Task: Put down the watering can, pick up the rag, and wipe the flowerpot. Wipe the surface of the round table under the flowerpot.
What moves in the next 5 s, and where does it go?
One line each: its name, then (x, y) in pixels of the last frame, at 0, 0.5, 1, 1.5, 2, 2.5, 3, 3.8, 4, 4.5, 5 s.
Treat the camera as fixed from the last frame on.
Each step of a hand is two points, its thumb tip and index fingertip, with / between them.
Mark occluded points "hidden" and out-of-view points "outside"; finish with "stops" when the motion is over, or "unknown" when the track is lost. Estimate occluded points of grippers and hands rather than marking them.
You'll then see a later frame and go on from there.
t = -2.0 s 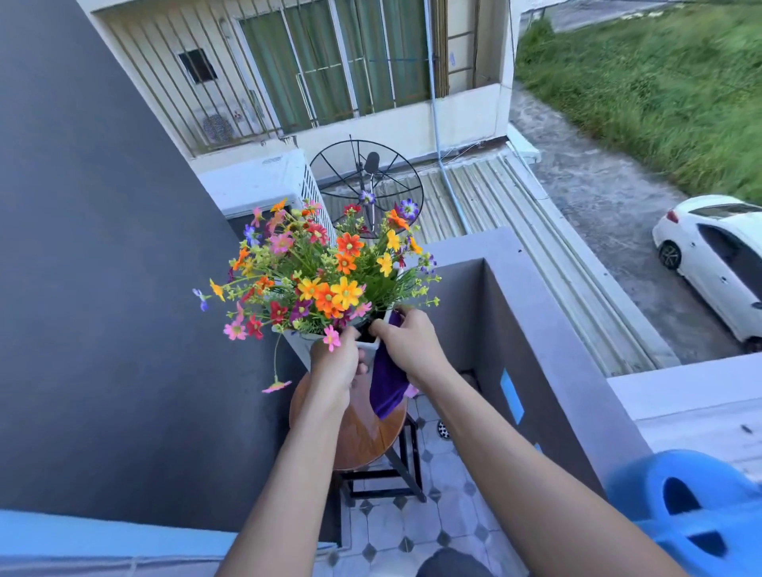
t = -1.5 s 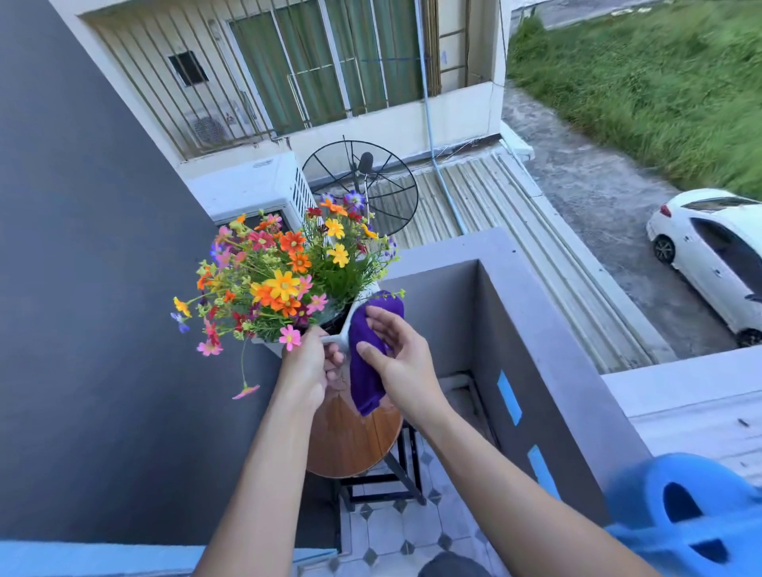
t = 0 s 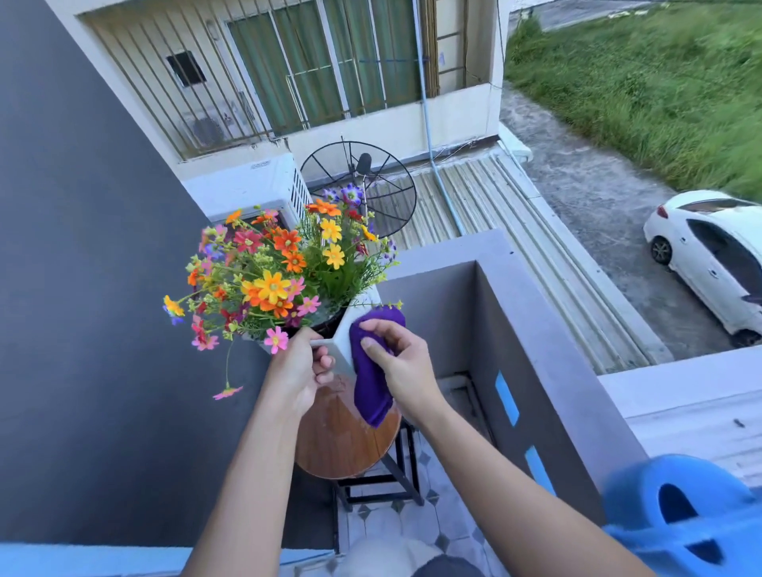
white flowerpot with colorful flowers: (295, 295) (281, 285) (273, 263) (260, 263) (266, 273) (265, 280) (265, 281) (269, 287) (271, 288) (275, 294) (275, 295)
purple rag: (374, 365) (368, 370) (348, 370) (298, 388) (305, 388) (369, 379) (370, 378) (382, 395) (394, 398) (297, 410) (379, 419)
left hand: (320, 341)/(318, 343) (303, 325)/(302, 327) (288, 301)/(284, 303) (277, 302)/(273, 303) (278, 312)/(275, 313) (275, 318)/(273, 320) (274, 320)/(273, 323) (278, 325)/(276, 327) (281, 326)/(279, 328) (284, 331)/(282, 333) (282, 331)/(282, 334)
right hand: (367, 342)/(362, 330) (366, 344)/(362, 333) (344, 353)/(340, 344) (305, 419)/(300, 390) (316, 408)/(315, 398) (370, 397)/(375, 388) (357, 393)/(369, 371) (376, 409)/(382, 396) (387, 399)/(395, 389) (281, 438)/(289, 422) (375, 440)/(381, 426)

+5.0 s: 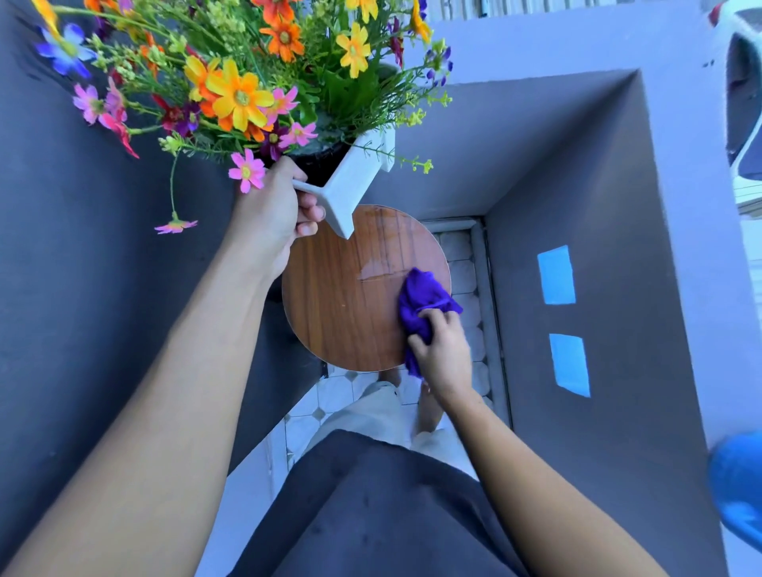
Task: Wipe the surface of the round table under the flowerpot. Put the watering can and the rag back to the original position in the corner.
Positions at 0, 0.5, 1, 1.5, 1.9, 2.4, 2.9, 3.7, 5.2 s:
white flowerpot with colorful flowers: (280, 89) (267, 83) (256, 74) (253, 77) (256, 76) (256, 81) (263, 90) (286, 116) (366, 297)
purple rag: (425, 309) (405, 297) (320, 274) (411, 229) (431, 249) (324, 236) (317, 333) (374, 279) (522, 378)
left hand: (297, 178)/(301, 188) (289, 171)/(292, 181) (275, 160)/(277, 169) (274, 161)/(276, 170) (276, 158)/(279, 169) (274, 163)/(275, 172) (280, 174)/(284, 181) (302, 199)/(307, 208) (412, 359)/(431, 359)
right hand: (420, 336)/(426, 317) (402, 333)/(401, 306) (322, 303)/(305, 281) (404, 241)/(407, 217) (419, 270)/(425, 249) (301, 269)/(294, 251) (330, 372)/(319, 359) (367, 325)/(359, 299) (527, 377)/(533, 356)

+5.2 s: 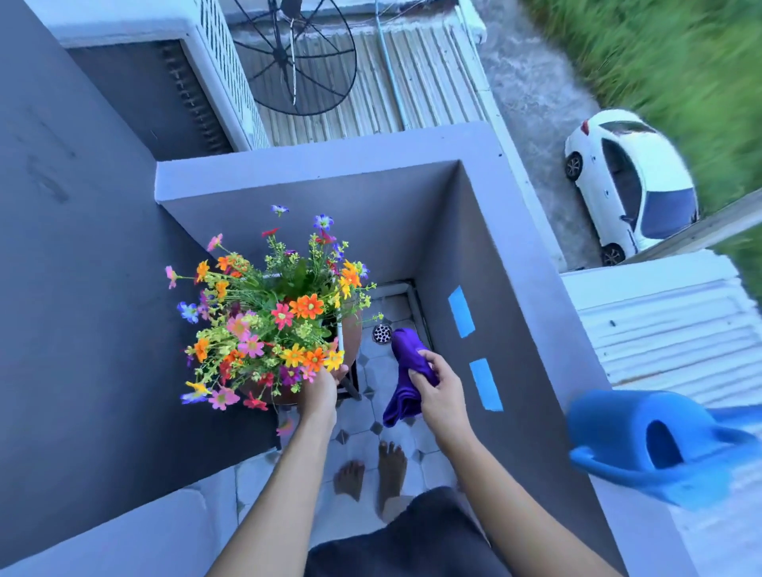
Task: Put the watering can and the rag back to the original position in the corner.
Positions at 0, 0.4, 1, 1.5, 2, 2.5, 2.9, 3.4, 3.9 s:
purple rag: (408, 375) (439, 387) outside outside outside outside (761, 471) (478, 371) (417, 329)
blue watering can: (649, 440) (649, 440) (649, 440) (634, 428) (638, 424) (620, 423) (489, 388) (406, 362) (387, 333)
left hand: (323, 376)/(339, 373) (391, 372)/(396, 379) (732, 450)/(715, 452) outside/(738, 484) outside (726, 435)/(745, 457) (565, 406)/(553, 410) (438, 372)/(426, 368) (398, 333)/(393, 328)
right hand: (413, 374)/(413, 355) (452, 389)/(456, 366) outside outside outside outside outside (486, 363)/(484, 347) (421, 324)/(420, 315)

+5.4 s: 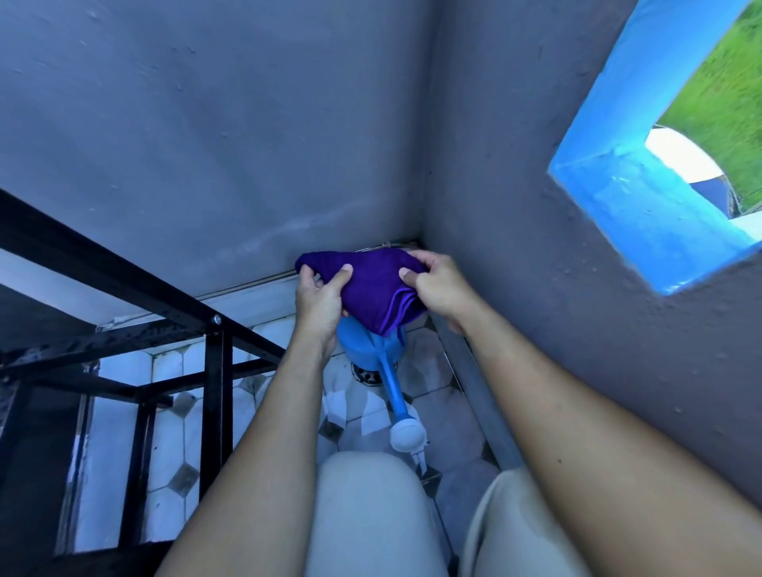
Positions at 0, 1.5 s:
left hand: (349, 266)/(338, 262) (360, 294)/(354, 289)
right hand: (401, 271)/(391, 257) (388, 284)/(399, 290)

